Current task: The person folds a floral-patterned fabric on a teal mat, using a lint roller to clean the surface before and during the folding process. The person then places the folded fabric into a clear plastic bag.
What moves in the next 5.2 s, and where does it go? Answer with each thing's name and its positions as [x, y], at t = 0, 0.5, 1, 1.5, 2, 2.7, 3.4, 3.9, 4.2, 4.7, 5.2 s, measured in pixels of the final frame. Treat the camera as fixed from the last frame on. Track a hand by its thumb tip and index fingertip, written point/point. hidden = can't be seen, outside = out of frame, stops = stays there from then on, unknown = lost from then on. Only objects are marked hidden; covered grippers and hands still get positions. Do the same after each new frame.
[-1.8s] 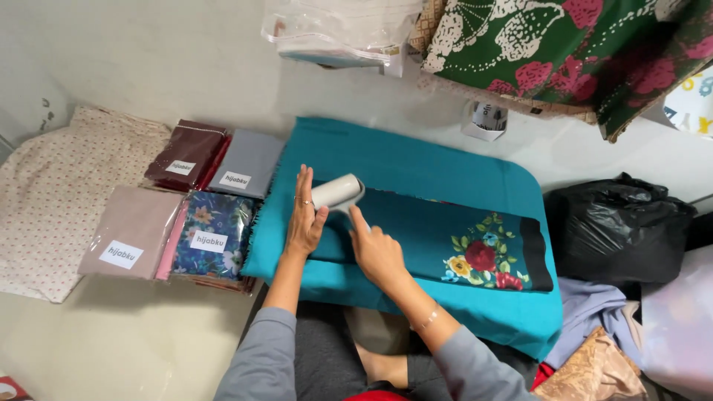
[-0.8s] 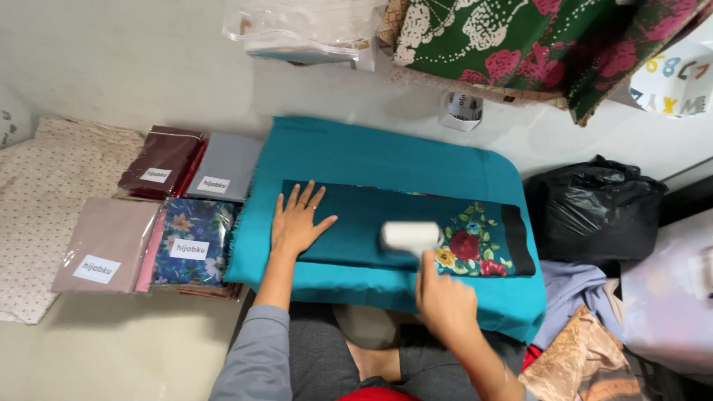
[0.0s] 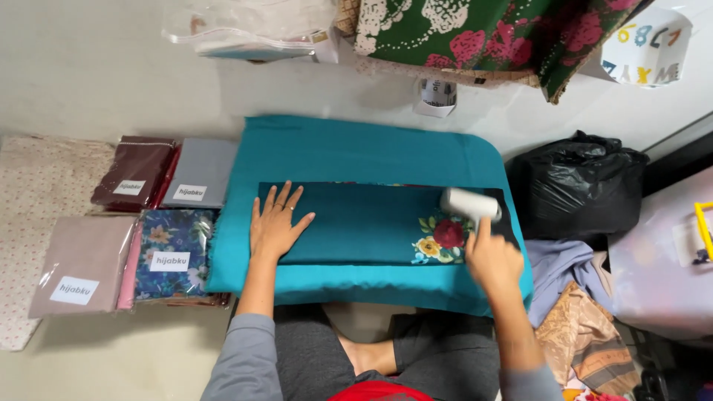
white lint roller: [474, 211] [485, 198] [490, 230] [499, 266] [466, 209] [447, 251] [367, 215] [343, 239] [318, 195] [275, 198] [282, 206]
left hand: [313, 215]/[300, 190] [311, 213]/[298, 189] [311, 216]/[296, 188] [312, 215]/[297, 188] [312, 214]/[299, 191] [311, 215]/[297, 190] [309, 211]/[298, 190] [284, 197]/[285, 180] [256, 203]/[267, 177] [223, 211]/[231, 179] [231, 214]/[233, 180]
right hand: [472, 236]/[484, 224] [484, 225]/[497, 211] [493, 264]/[508, 241] [510, 310]/[521, 282] [478, 242]/[485, 222] [458, 290]/[464, 264] [376, 249]/[380, 222] [354, 276]/[361, 243] [326, 223]/[331, 197] [285, 232]/[288, 202] [293, 244]/[298, 213]

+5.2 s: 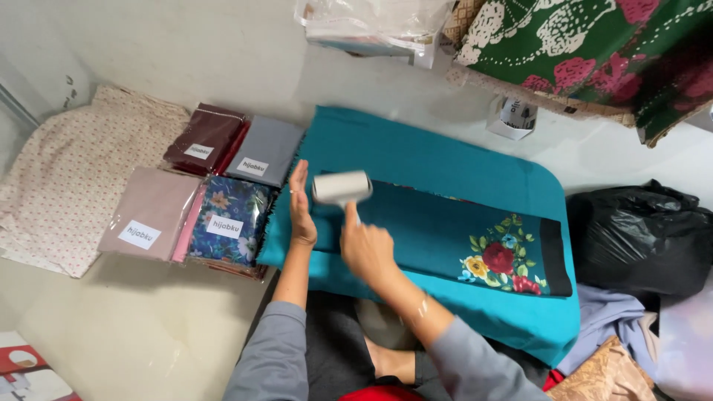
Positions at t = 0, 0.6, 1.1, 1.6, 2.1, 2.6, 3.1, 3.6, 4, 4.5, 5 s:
white lint roller: [343, 194] [383, 195] [428, 226] [462, 264] [521, 276] [545, 244] [547, 234] [549, 292] [476, 225] [471, 267] [391, 198]
left hand: [300, 191]/[304, 160] [352, 198]/[350, 182] [365, 212]/[348, 181] [362, 209]/[347, 181] [359, 211]/[343, 178] [362, 207]/[347, 178] [362, 208]/[347, 180] [360, 209]/[344, 179] [359, 210]/[343, 180] [359, 209]/[342, 179] [331, 192]/[335, 169]
right hand: [347, 233]/[355, 204] [384, 233]/[394, 206] [430, 265]/[441, 238] [465, 308]/[477, 279] [517, 314]/[538, 288] [537, 277]/[553, 257] [537, 266]/[552, 247] [558, 334]/[572, 307] [476, 259]/[491, 234] [480, 306]/[491, 275] [392, 233]/[402, 205]

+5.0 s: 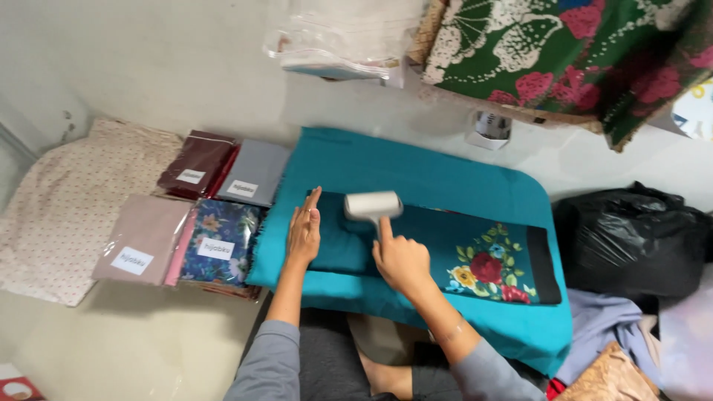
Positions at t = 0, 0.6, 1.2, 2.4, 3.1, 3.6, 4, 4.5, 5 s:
white lint roller: [375, 212] [329, 218] [337, 229] [483, 271] [688, 223] outside [711, 150] stops
left hand: [316, 208]/[320, 186] [279, 207]/[292, 180] [300, 217]/[308, 188] [348, 230]/[333, 199] [344, 231]/[330, 199] [370, 210]/[369, 197] [372, 205]/[368, 197] [370, 197]/[363, 194] [356, 202]/[348, 191]
right hand: [377, 246]/[386, 218] [334, 257]/[340, 227] [344, 263]/[353, 234] [483, 312]/[500, 285] [666, 271]/[710, 250] outside/[711, 178] [567, 235]/[562, 224] [525, 234]/[526, 230] [536, 244]/[548, 239]

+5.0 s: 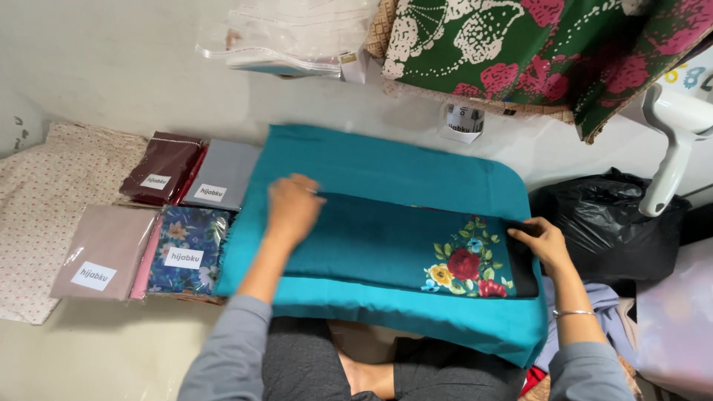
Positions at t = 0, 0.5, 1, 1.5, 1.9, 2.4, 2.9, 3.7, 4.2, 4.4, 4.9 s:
dark teal floral fabric: [400, 245] [381, 244] [338, 245] [333, 239] [330, 239] [335, 235] [333, 238] [418, 280] [429, 232] [407, 263] [408, 260]
left hand: [322, 202]/[313, 192] [403, 234]/[405, 215] [292, 202]/[307, 181] [294, 221]/[281, 202] [286, 237]/[268, 223] [289, 247]/[266, 236] [285, 242]/[265, 237] [431, 221]/[437, 202] [408, 261]/[404, 265] [378, 332]/[379, 304] [385, 213]/[367, 197]
right hand: [508, 234]/[519, 228] [473, 228]/[481, 212] [391, 249]/[383, 224] [381, 286]/[381, 236] [378, 259]/[378, 236] [370, 239]/[384, 207] [393, 280]/[390, 258] [475, 227]/[479, 224] [473, 282]/[466, 265] [454, 319]/[439, 312] [451, 237]/[458, 220]

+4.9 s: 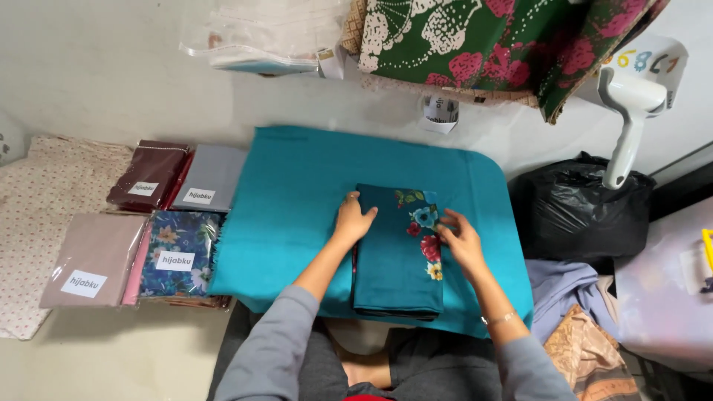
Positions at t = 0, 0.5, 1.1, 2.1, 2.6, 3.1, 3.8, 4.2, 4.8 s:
white lint roller: [635, 107] [635, 107] [635, 107] [635, 107] [635, 107] [644, 106] [373, 196] [411, 236] [401, 266]
left hand: [375, 208]/[357, 194] [370, 193]/[371, 185] [379, 244]/[365, 207] [365, 262]/[368, 252] [377, 276]/[365, 251] [386, 257]/[368, 225] [374, 277]/[357, 246] stops
right hand: [439, 227]/[445, 211] [428, 208]/[430, 192] [426, 242]/[438, 218] [370, 226]/[373, 201] [474, 222]/[474, 215] [625, 151]/[660, 130] [389, 227]/[390, 200] [426, 269]/[433, 240] [415, 306]/[421, 270]

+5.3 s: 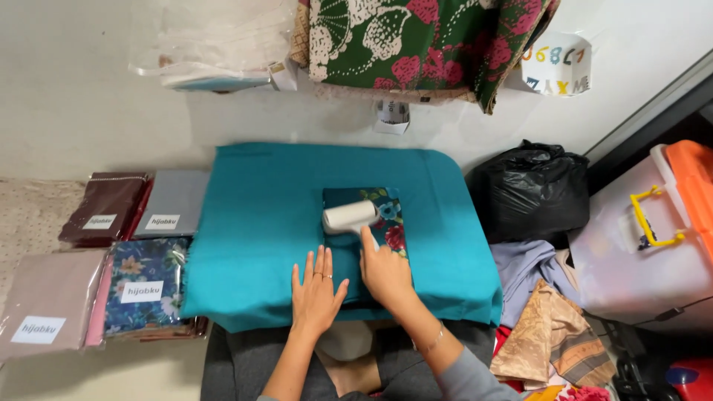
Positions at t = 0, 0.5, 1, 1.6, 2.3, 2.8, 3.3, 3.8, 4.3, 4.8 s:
white lint roller: [353, 223] [377, 270] [352, 208] [382, 206] [567, 72] [554, 90] stops
dark teal floral fabric: [362, 247] [362, 247] [362, 247] [362, 247] [362, 247] [362, 247] [368, 234] [373, 221] [371, 216] [373, 214]
left hand: [345, 281]/[325, 251] [346, 286]/[326, 250] [339, 286]/[335, 251] [339, 288]/[332, 253] [346, 336]/[355, 268] [329, 301]/[349, 270] [353, 274]/[350, 255] [344, 192]/[345, 201] [343, 199]/[333, 203] [335, 191]/[329, 190]
right hand: [365, 253]/[369, 224] [393, 311]/[397, 277] [361, 237]/[365, 213] [390, 235]/[397, 211] [570, 107]/[589, 89] [507, 187]/[506, 175] [402, 277]/[397, 254] [411, 218]/[407, 223] [392, 195]/[399, 202] [400, 184]/[403, 190]

